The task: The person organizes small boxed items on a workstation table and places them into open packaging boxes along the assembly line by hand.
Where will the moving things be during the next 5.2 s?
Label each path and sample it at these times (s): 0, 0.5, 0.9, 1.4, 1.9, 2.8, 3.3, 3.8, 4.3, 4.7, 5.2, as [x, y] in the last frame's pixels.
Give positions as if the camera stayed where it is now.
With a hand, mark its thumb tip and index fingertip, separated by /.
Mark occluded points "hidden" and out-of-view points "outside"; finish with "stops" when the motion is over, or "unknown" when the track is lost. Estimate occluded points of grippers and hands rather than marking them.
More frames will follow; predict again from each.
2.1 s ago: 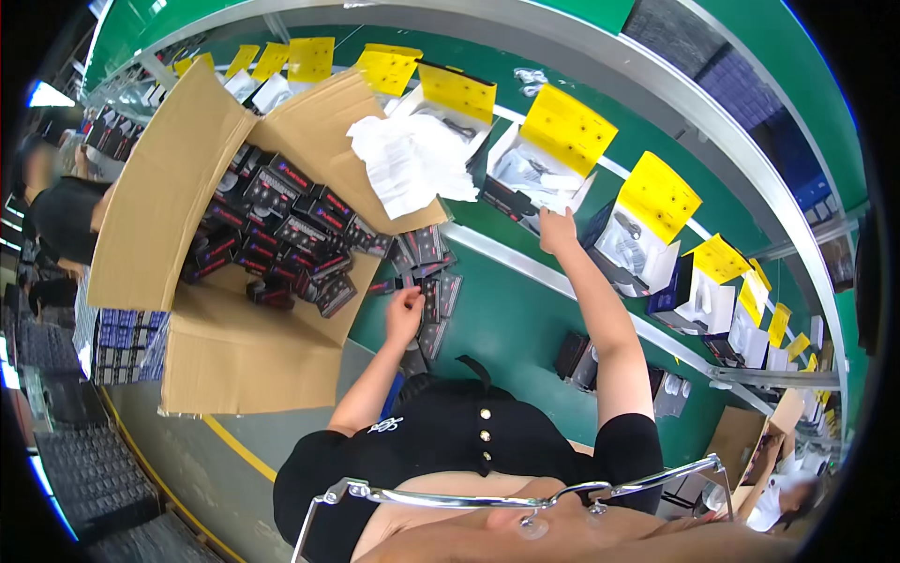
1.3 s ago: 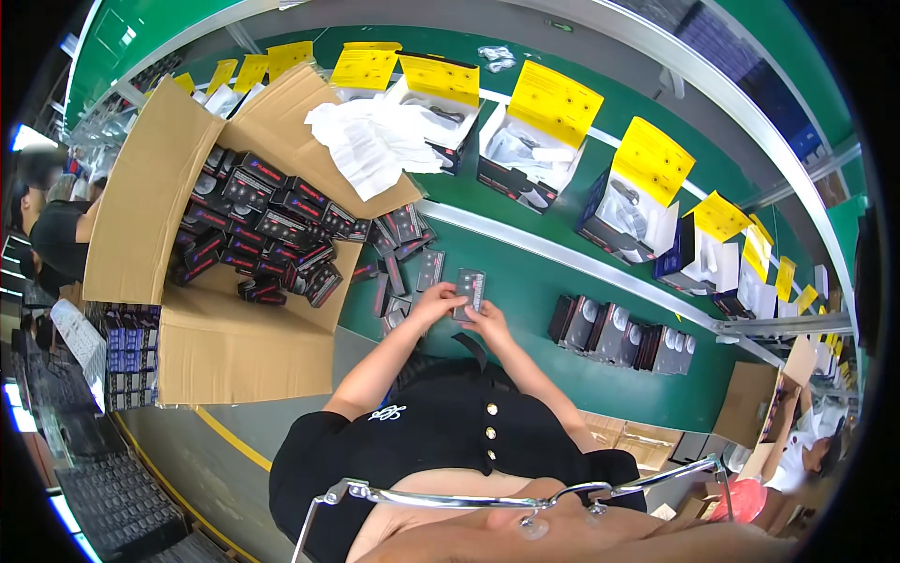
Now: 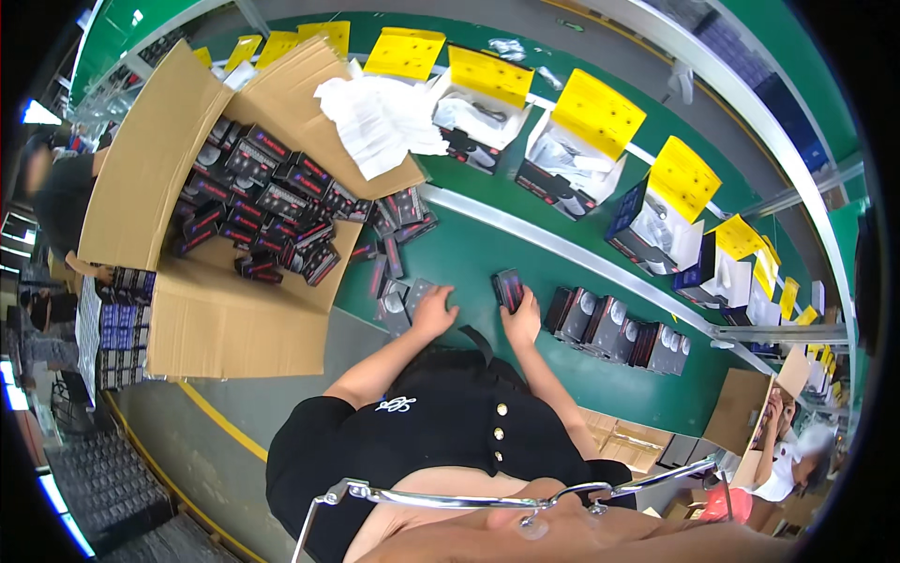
small black product box: [512, 287] [509, 290] [499, 292] [492, 289] [478, 284] [551, 153] [539, 167] hidden hidden hidden hidden
small black product box: [501, 290] [498, 292] [487, 294] [478, 288] [461, 281] [431, 267] [431, 267] [416, 270] [429, 273] [423, 209] [487, 150]
small black product box: hidden [393, 303] [410, 291] [443, 301] [451, 293] [439, 283] [415, 281] stops
left hand: [457, 307]/[452, 286] [417, 323]/[373, 301] [416, 305]/[399, 288] [437, 296]/[443, 302] [450, 296]/[446, 289] [456, 306]/[447, 257] [433, 291]/[421, 251] [426, 295]/[441, 274] [435, 287]/[447, 277] [444, 225]/[448, 214] [414, 274]/[416, 265]
right hand: [505, 309]/[526, 287] [505, 312]/[524, 288] [494, 313]/[515, 290] [485, 309]/[506, 288] [463, 304]/[488, 286] [557, 170]/[567, 158] [541, 175]/[541, 166] [538, 185]/[543, 177] [559, 200]/[570, 189] [458, 219]/[454, 196] [506, 161]/[502, 150]

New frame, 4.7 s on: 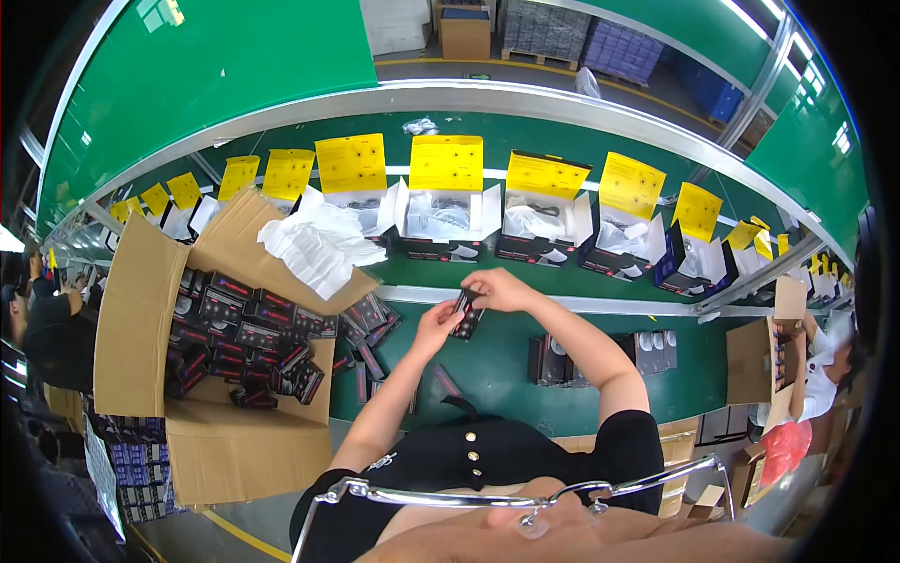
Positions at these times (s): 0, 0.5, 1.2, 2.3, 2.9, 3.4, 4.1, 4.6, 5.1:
small black product box: [467, 314] [488, 233] hidden hidden hidden hidden hidden hidden hidden
small black product box: [447, 381] [448, 381] [449, 367] [447, 238] hidden hidden hidden hidden hidden
small black product box: [442, 390] [442, 390] [442, 390] [393, 385] [381, 407] [499, 375] [530, 370] [503, 373] [511, 368]
small black product box: [417, 401] [417, 401] [417, 401] [417, 401] [375, 403] [481, 376] [495, 370] [481, 371] [487, 363]
small black product box: [361, 383] [361, 383] [361, 383] [361, 383] [361, 383] [361, 383] [410, 382] [458, 376] [481, 367]
left hand: [463, 316]/[462, 303] [442, 370]/[440, 360] [444, 375]/[445, 357] [429, 393]/[424, 384] [397, 413]/[378, 404] [482, 406]/[481, 380] [416, 389]/[405, 382] [465, 390]/[451, 365] [505, 383]/[484, 353]
right hand: [478, 307]/[467, 286] [497, 234]/[489, 224] [463, 326]/[458, 304] [451, 236]/[447, 233] [435, 363]/[421, 341] [495, 401]/[498, 362] [526, 364]/[519, 358] [495, 382]/[520, 361] [504, 386]/[529, 356]

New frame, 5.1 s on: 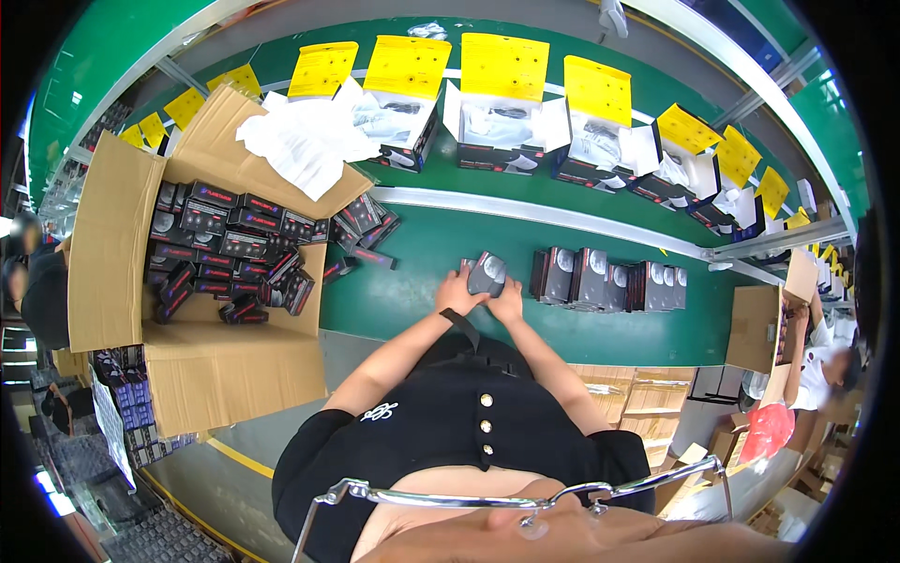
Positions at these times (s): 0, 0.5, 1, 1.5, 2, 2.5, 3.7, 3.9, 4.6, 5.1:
small black product box: [488, 274] [490, 282] [476, 284] [470, 281] [462, 284] [478, 264] [516, 152] [510, 164] hidden hidden
small black product box: [468, 272] [476, 281] [456, 286] [450, 282] [443, 285] [445, 279] [441, 279] [436, 284] [453, 277] [426, 273]
small black product box: [461, 276] [465, 279] [445, 285] [441, 279] hidden hidden hidden hidden hidden hidden
left hand: [486, 295]/[466, 261] [473, 289]/[457, 287] [456, 293]/[441, 285] [451, 301]/[453, 277] [443, 299]/[442, 278] [449, 297]/[447, 277] [445, 298]/[444, 276] [441, 301]/[439, 280] [456, 294]/[453, 271] [429, 293]/[426, 269]
right hand: [487, 299]/[515, 268] [491, 303]/[513, 274] [483, 308]/[485, 282] [488, 305]/[483, 275] [459, 317]/[459, 277] [483, 297]/[495, 262] [505, 136]/[524, 133] [509, 156]/[523, 155] [538, 174]/[542, 156] [512, 185]/[527, 158]

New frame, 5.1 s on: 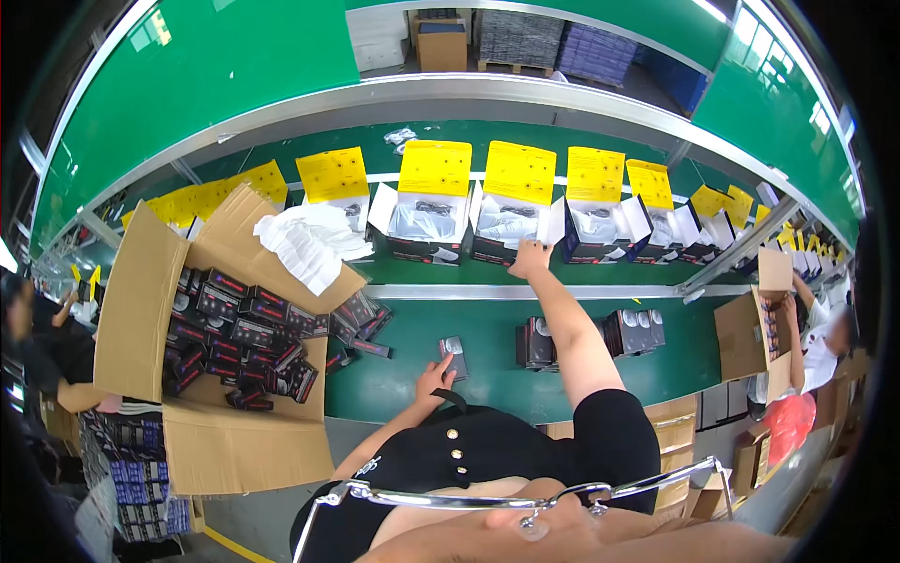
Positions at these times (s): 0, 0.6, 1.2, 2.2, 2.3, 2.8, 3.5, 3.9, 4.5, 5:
small black product box: [451, 356] [440, 318] [479, 233] hidden hidden hidden hidden hidden hidden hidden
small black product box: hidden [456, 356] [456, 356] [422, 307] [411, 295] [398, 230] [406, 234] hidden hidden hidden
small black product box: [370, 348] [370, 348] [370, 348] [370, 348] [370, 348] [370, 348] [370, 348] [370, 348] [370, 348] [386, 361]
small black product box: hidden hidden hidden [319, 365] [319, 365] [319, 365] [319, 365] [319, 365] [326, 374] [334, 385]
left hand: [455, 373]/[450, 353] [433, 329]/[441, 336] [434, 361]/[442, 361] [410, 346]/[423, 344] [406, 347]/[418, 345] [391, 389]/[400, 387] [384, 385]/[390, 386] [385, 384]/[393, 386] [303, 365]/[290, 348] [335, 382]/[328, 364]
right hand: [515, 269]/[523, 244] [447, 343]/[432, 328] [479, 242]/[477, 237] [426, 324]/[431, 307] [419, 304]/[426, 288] [403, 232]/[397, 219] [410, 236]/[410, 231] [431, 259]/[428, 240] [379, 346]/[370, 331] [374, 372]/[365, 365]

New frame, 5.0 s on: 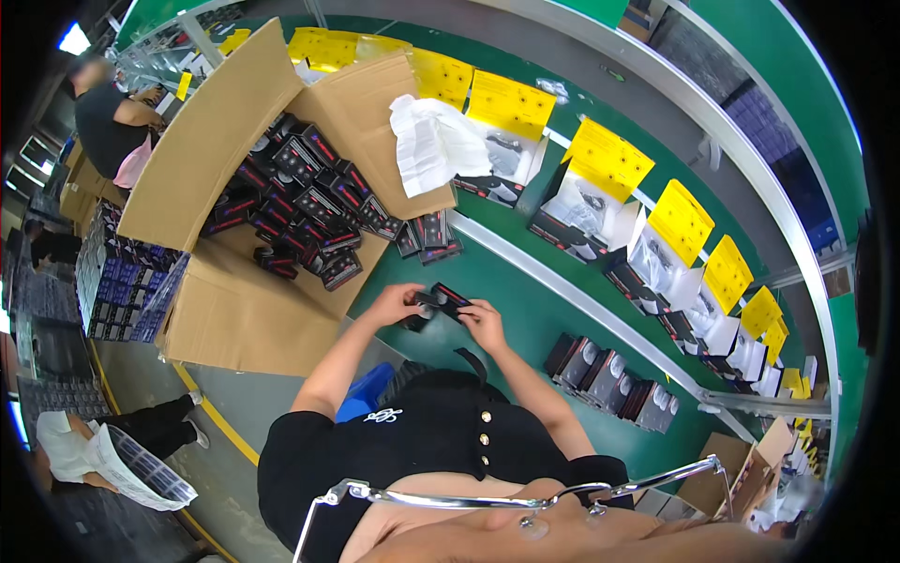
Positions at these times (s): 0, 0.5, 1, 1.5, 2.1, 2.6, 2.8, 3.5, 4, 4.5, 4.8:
small black product box: [450, 300] [497, 338] [483, 332] [490, 331] [552, 207] [569, 215] [565, 218] hidden hidden hidden hidden
small black product box: [419, 311] [455, 317] [455, 317] [455, 317] [455, 317] [456, 322] [447, 318] [432, 310] [438, 312] [466, 288] [487, 259]
left hand: [422, 310]/[424, 288] [447, 240]/[407, 227] [432, 242]/[407, 225] [418, 249]/[403, 227] [447, 279]/[447, 273] [456, 308]/[457, 300] [500, 278]/[503, 269] [434, 315]/[437, 310] [439, 311]/[435, 293] [474, 277]/[473, 284] [467, 252]/[468, 266]
right hand: [464, 319]/[459, 308] [505, 354]/[513, 346] [493, 350]/[501, 340] [492, 347]/[511, 330] [570, 209]/[582, 212] [568, 209]/[586, 209] [555, 219]/[576, 213] [574, 228]/[570, 214] [569, 259]/[576, 239] [496, 296]/[490, 267] [505, 273]/[503, 255]

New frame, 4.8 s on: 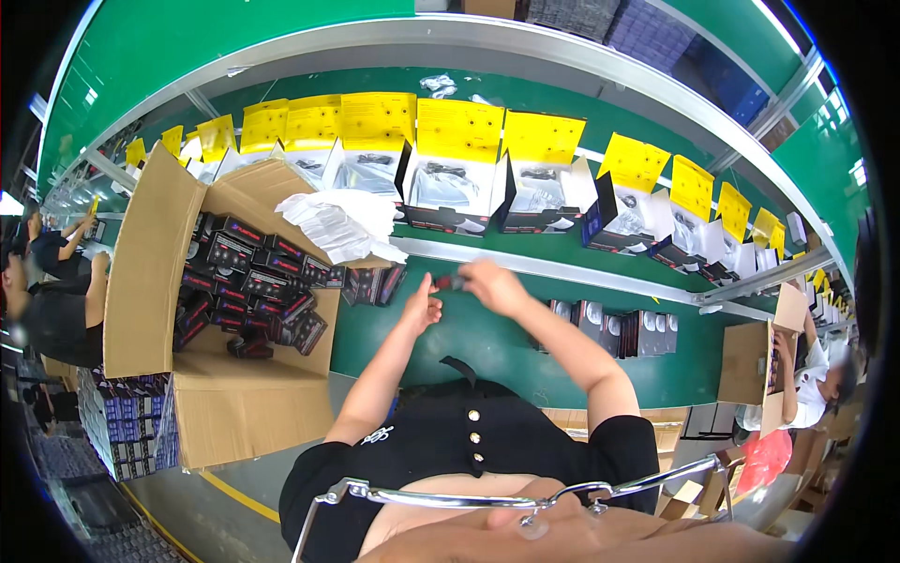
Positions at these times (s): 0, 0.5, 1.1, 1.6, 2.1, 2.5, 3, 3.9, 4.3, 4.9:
small black product box: [450, 281] [488, 206] [502, 218] hidden hidden hidden hidden hidden hidden hidden
small black product box: [390, 284] [390, 284] [390, 284] [390, 284] [390, 284] [387, 304] [460, 207] hidden hidden hidden
small black product box: hidden [371, 290] [355, 296] [353, 295] [337, 286] [352, 295] [360, 295] [412, 294] [433, 192] [455, 209]
left hand: [432, 277]/[440, 290] [390, 301]/[361, 289] [365, 305]/[345, 296] [364, 299]/[339, 291] [349, 282]/[330, 281] [354, 296]/[339, 299] [365, 303]/[349, 300] [385, 290]/[397, 296] [397, 300]/[407, 301] [392, 315]/[400, 316]
right hand: [475, 285]/[465, 269] [496, 202]/[488, 187] [512, 223]/[507, 215] [528, 240]/[524, 226] [404, 295]/[389, 270] [428, 310]/[424, 295] [479, 203]/[476, 194] [432, 288]/[427, 272] [443, 190]/[440, 173] [448, 198]/[463, 189]

